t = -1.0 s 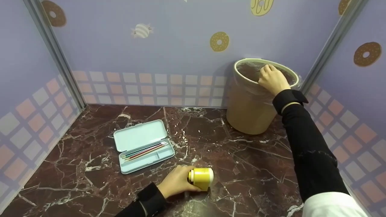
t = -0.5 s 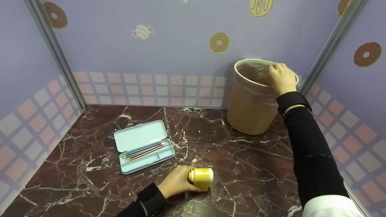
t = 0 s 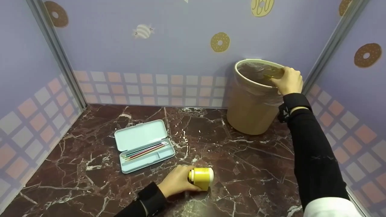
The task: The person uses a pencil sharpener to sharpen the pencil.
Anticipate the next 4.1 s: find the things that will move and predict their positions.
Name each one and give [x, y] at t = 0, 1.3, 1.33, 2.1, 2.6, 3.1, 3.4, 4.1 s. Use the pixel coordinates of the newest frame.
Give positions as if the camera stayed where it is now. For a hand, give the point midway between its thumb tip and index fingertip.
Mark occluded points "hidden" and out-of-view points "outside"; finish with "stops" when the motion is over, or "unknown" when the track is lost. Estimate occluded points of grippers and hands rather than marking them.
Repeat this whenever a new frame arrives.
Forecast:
transparent yellow shavings drawer: [273, 75] [244, 109] [241, 112] [223, 176] [218, 181] [216, 182] [215, 183] hidden
right hand: [273, 74] [247, 109] [246, 113] [224, 172] [219, 178] [216, 179] [214, 180] [205, 180]

